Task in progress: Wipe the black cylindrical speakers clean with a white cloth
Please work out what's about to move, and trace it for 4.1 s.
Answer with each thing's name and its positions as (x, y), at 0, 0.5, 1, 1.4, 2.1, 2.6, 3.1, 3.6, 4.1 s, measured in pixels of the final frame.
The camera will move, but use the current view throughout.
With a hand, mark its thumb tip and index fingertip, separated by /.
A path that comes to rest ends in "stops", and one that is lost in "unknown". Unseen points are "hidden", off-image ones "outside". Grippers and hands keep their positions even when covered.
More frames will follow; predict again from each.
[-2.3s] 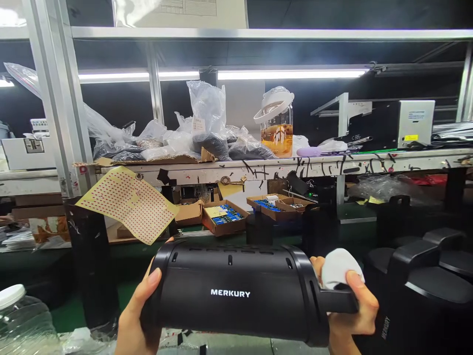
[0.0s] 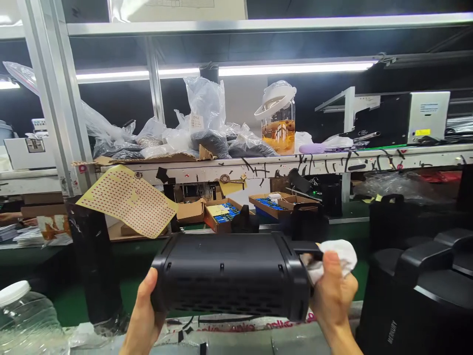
white cloth: (334, 258) (335, 267) (336, 278) (310, 292) (259, 285) (259, 299) (281, 295) (276, 280) hidden
black cylindrical speaker: (233, 276) (228, 284) (223, 292) (227, 294) (207, 252) (212, 257) (204, 261) (205, 281) (185, 302)

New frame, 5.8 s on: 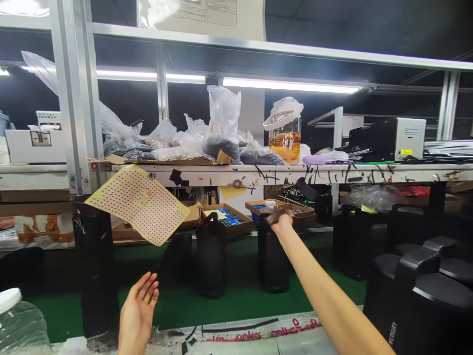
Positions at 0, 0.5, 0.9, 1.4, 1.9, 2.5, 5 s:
white cloth: hidden hidden hidden (323, 262) (251, 300) (303, 253) outside
black cylindrical speaker: hidden (282, 306) (277, 299) (252, 285) (264, 267) (255, 275) outside
left hand: (145, 281)/(150, 274) (209, 273)/(221, 267) (184, 264)/(181, 249) (197, 265)/(193, 263) (208, 269)/(190, 249) (222, 274)/(189, 248) outside/(198, 330)

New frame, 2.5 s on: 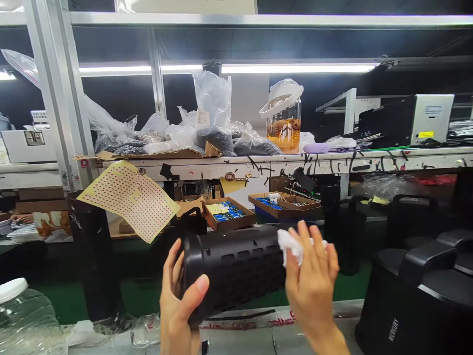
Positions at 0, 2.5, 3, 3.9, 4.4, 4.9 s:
white cloth: (294, 247) outside outside outside outside outside
black cylindrical speaker: (244, 268) outside outside outside outside outside
left hand: (205, 268)/(177, 241) outside/(192, 318) (189, 353)/(193, 317) outside/(193, 318) outside/(202, 329) outside/(206, 338)
right hand: (290, 255)/(291, 229) outside/(255, 326) outside outside (290, 310)/(279, 301) (294, 318)/(283, 308)

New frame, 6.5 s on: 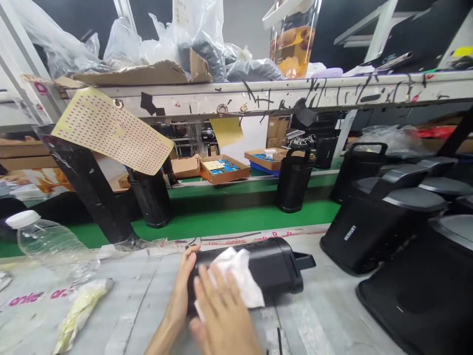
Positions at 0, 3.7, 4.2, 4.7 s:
white cloth: (235, 276) hidden (297, 225) (234, 241)
black cylindrical speaker: (248, 276) hidden (279, 312) (234, 288)

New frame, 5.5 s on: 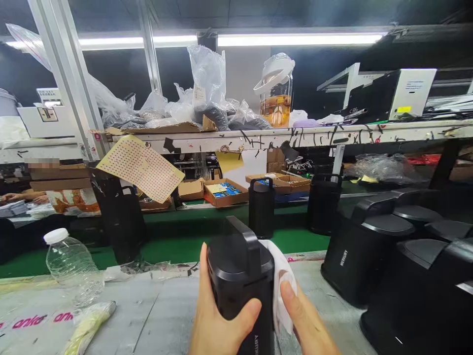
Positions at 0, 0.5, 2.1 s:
white cloth: (281, 281) (301, 260) (297, 250)
black cylindrical speaker: (242, 291) (268, 300) (277, 296)
left hand: (253, 293)/(204, 248) (288, 352)/(234, 250) (298, 312)/(240, 239)
right hand: (278, 277)/(262, 254) (293, 260)/(263, 245) (301, 263)/(292, 233)

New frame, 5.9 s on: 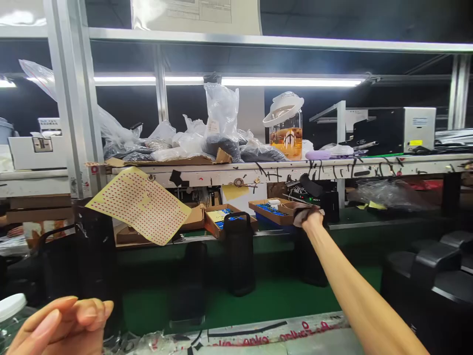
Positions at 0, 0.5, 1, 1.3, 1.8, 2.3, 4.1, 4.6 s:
white cloth: hidden hidden hidden (335, 283) (330, 275) hidden (359, 265) hidden
black cylindrical speaker: hidden (311, 300) (261, 286) (250, 287) (253, 285) (256, 275) (286, 281) (297, 297)

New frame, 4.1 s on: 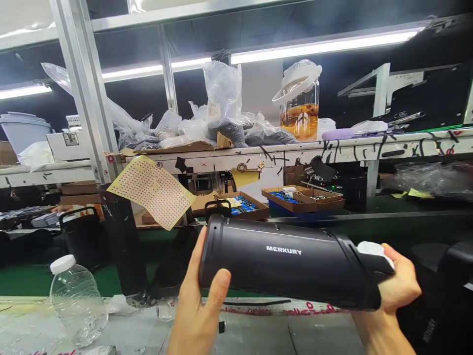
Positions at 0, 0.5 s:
black cylindrical speaker: (285, 262) (292, 277)

